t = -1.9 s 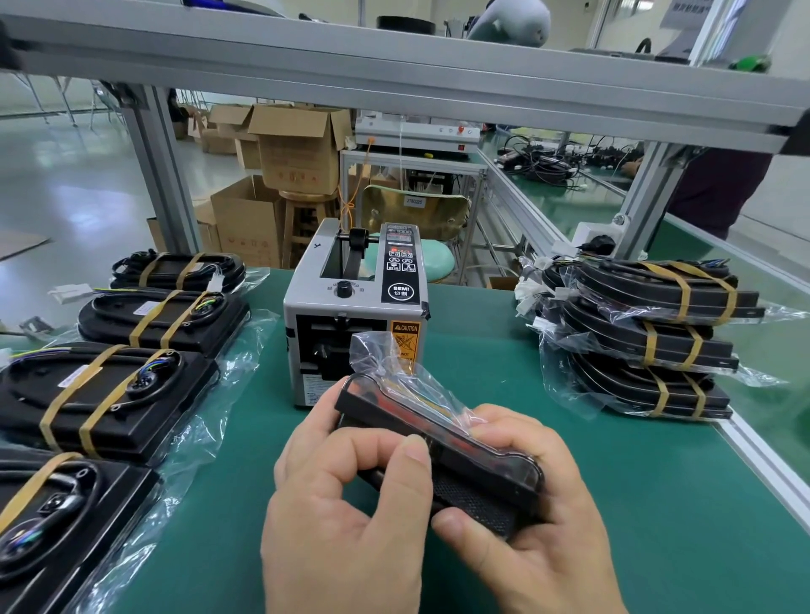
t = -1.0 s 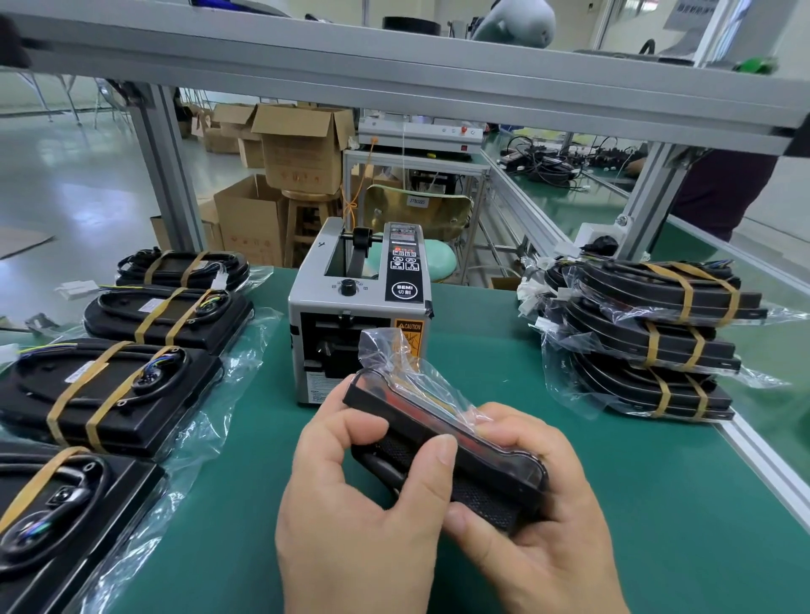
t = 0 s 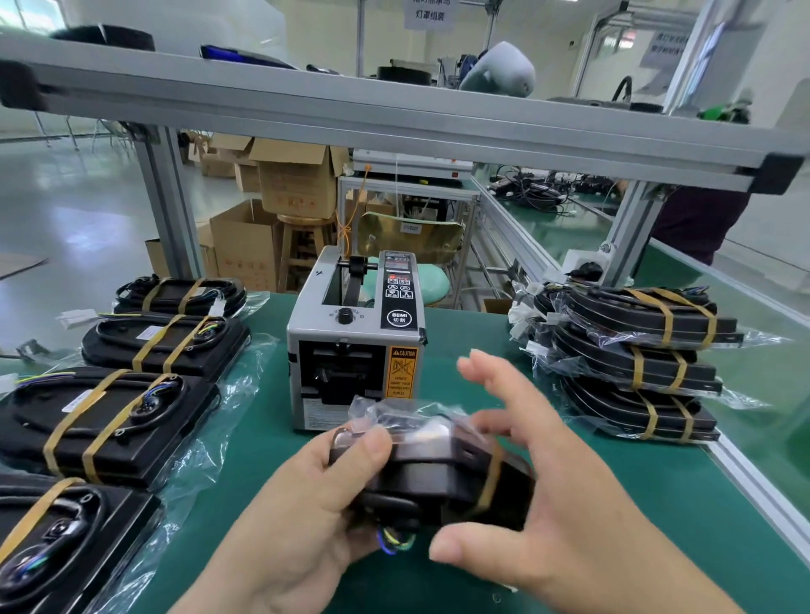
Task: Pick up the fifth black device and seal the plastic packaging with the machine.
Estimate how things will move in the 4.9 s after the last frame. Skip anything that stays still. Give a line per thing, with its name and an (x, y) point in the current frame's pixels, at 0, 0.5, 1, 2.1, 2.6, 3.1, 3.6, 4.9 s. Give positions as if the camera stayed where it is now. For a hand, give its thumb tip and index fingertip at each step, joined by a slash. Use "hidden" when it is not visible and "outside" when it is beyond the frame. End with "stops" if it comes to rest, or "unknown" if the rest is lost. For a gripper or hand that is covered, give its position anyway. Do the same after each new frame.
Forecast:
black tail light with red lens in plastic wrap: (433, 471) (451, 474) (448, 472) (446, 475) (437, 484) stops
left hand: (419, 472)/(418, 433) (328, 418)/(333, 406) (342, 372)/(349, 381) (341, 386)/(347, 400) (385, 437)/(381, 427) (374, 439)/(388, 441) (379, 440)/(386, 458) (389, 431)/(359, 405)
right hand: (430, 584)/(456, 364) (450, 516)/(439, 408) (448, 519)/(434, 413) (443, 528)/(431, 430) (436, 554)/(438, 454) stops

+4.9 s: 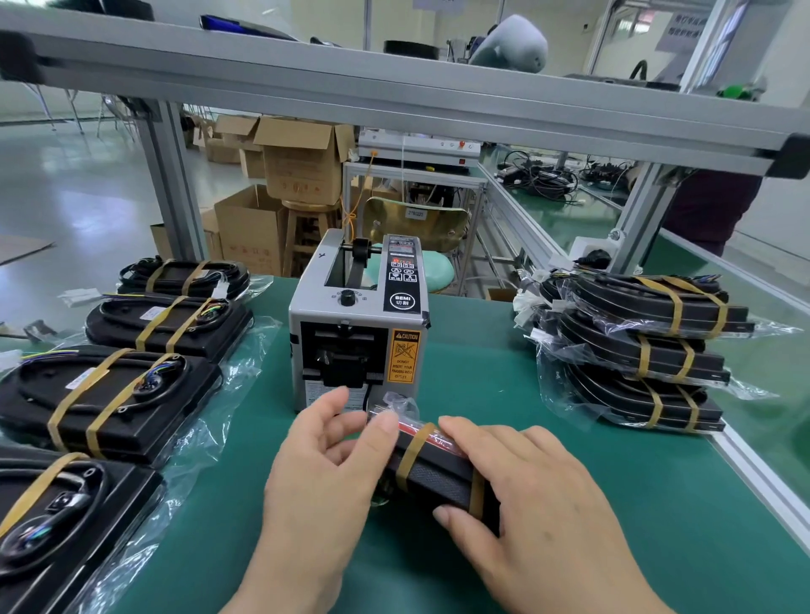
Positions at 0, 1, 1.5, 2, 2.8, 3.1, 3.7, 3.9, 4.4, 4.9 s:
black tail light with red lens in plastic wrap: (437, 468) (450, 463) (473, 478) (469, 472) stops
left hand: (390, 412)/(360, 386) (371, 386)/(408, 388) (378, 393)/(407, 389) (391, 374)/(409, 394) (338, 349)/(350, 355) (338, 343)/(344, 351) (329, 347)/(338, 354) (334, 356)/(343, 363) (332, 341)/(336, 348) (335, 363)/(345, 368)
right hand: (435, 533)/(437, 436) (448, 509)/(459, 398) (542, 461)/(540, 465) (497, 565)/(509, 442) (476, 550)/(497, 438) (476, 550)/(498, 438) (473, 558)/(501, 441) (475, 554)/(502, 437) (471, 557)/(497, 443) (475, 554)/(499, 437)

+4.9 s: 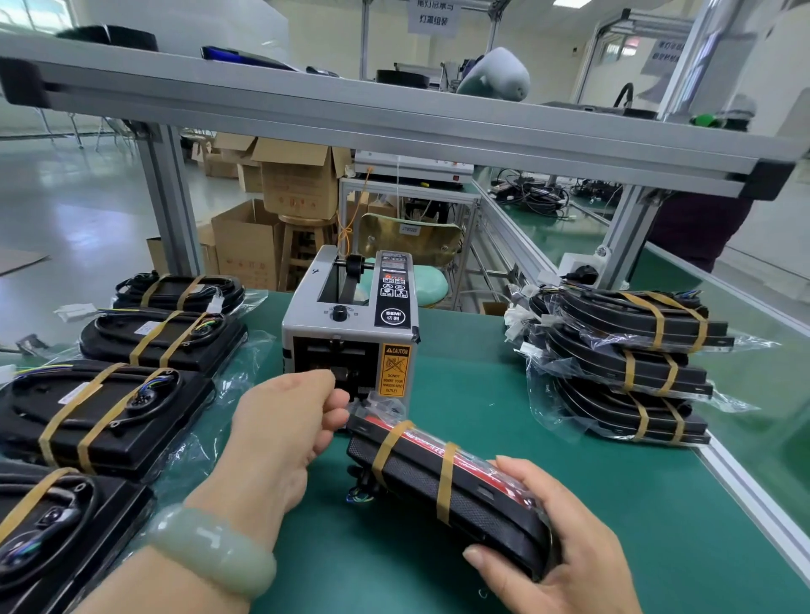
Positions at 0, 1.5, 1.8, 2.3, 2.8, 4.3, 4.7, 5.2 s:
black tail light with red lens in plastic wrap: (449, 485) (448, 490) (447, 491) (448, 489) (449, 488) (479, 497) (466, 481) (467, 488)
left hand: (326, 377)/(337, 382) (451, 475)/(461, 500) (450, 485)/(460, 488) (451, 484)/(462, 480) (457, 488)/(462, 481) (510, 505)/(504, 465) (417, 462)/(436, 431) (447, 463)/(454, 482)
right hand: (461, 566)/(484, 449) (443, 551)/(481, 460) (439, 550)/(479, 461) (443, 545)/(482, 458) (445, 542)/(486, 458) (469, 571)/(485, 440) (461, 551)/(499, 430) (461, 552)/(496, 444)

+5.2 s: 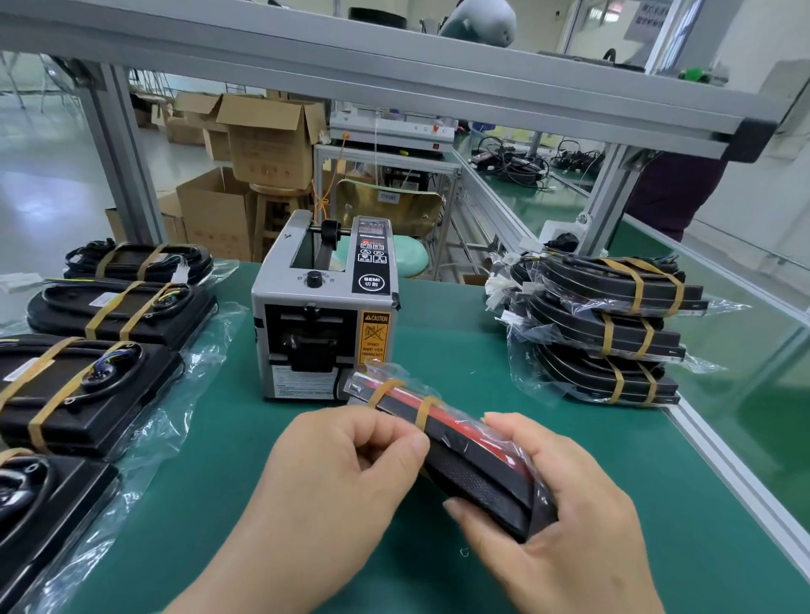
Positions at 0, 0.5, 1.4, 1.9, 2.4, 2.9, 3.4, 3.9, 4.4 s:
black tail light with red lens in plastic wrap: (449, 453) (444, 459) (447, 459) (452, 454) (456, 457) (458, 457) (456, 463) (451, 446) (465, 468)
left hand: (429, 430)/(436, 448) (432, 423)/(422, 462) (435, 435)/(440, 446) (437, 431)/(439, 444) (446, 431)/(434, 479) (449, 437)/(463, 439) (458, 435)/(424, 393) (486, 461)/(449, 376) (439, 446)/(463, 409)
right hand: (443, 516)/(480, 408) (437, 515)/(464, 421) (440, 513)/(466, 416) (441, 516)/(473, 421) (442, 514)/(470, 419) (436, 516)/(472, 419) (439, 516)/(471, 421) (439, 512)/(483, 403) (464, 536)/(460, 411)

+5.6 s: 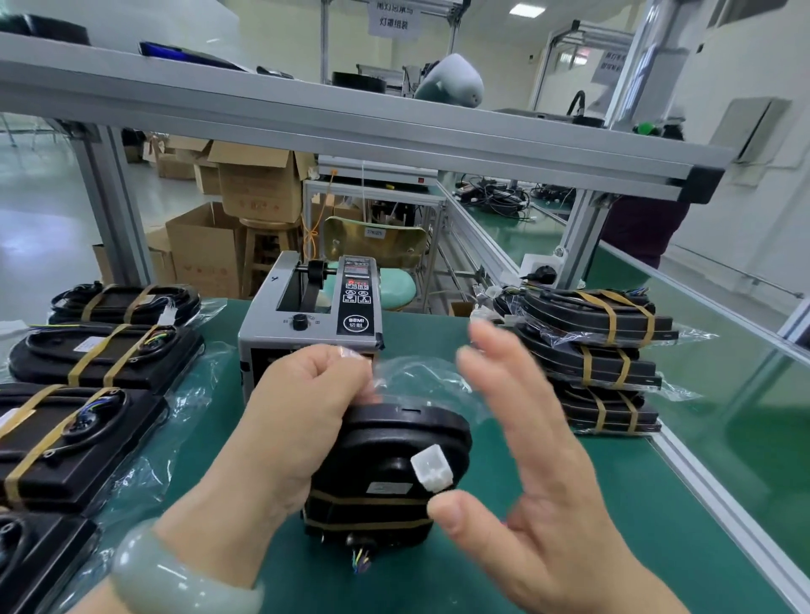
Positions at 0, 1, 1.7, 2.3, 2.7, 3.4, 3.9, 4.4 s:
black tail light with red lens in plastic wrap: (386, 466) (443, 467) (439, 469) (437, 471) (438, 471) (417, 491) (398, 481) (396, 483)
left hand: (380, 368)/(372, 382) (298, 382)/(300, 385) (296, 367)/(294, 374) (299, 359)/(297, 371) (294, 367)/(293, 374) (348, 432)/(327, 444) (389, 513)/(387, 519) (388, 488)/(397, 518)
right hand: (427, 469)/(448, 341) (421, 491)/(453, 412) (419, 491)/(451, 415) (417, 494)/(450, 418) (416, 496)/(450, 416) (391, 515)/(426, 426) (382, 508)/(408, 423) (384, 511)/(407, 426)

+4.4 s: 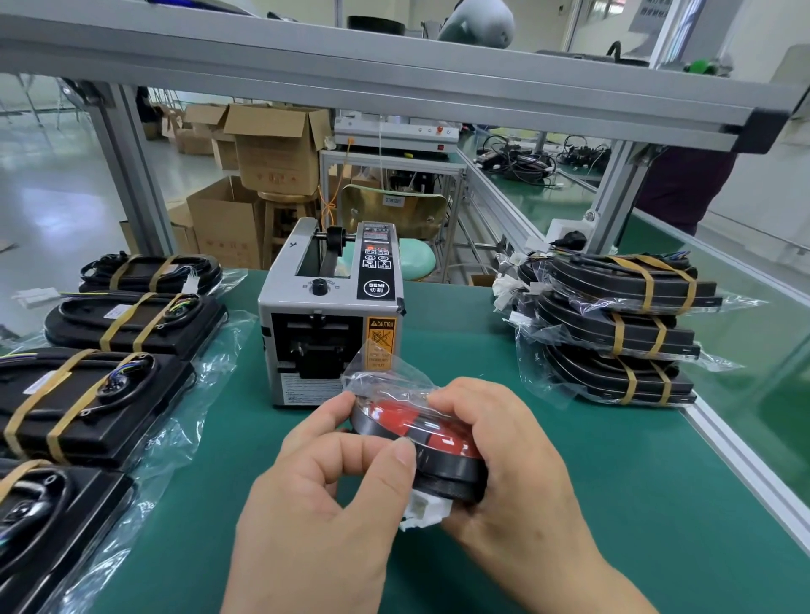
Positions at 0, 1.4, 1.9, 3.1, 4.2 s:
black tail light with red lens in plastic wrap: (420, 447) (409, 450) (425, 441) (408, 444) (404, 447)
left hand: (412, 451)/(422, 480) (392, 487)/(384, 381) (321, 407)/(305, 383) (317, 349)/(320, 357) (304, 336)/(312, 345)
right hand: (407, 474)/(431, 390) (393, 511)/(409, 357) (455, 508)/(445, 411) (414, 492)/(399, 402) (415, 494)/(400, 404)

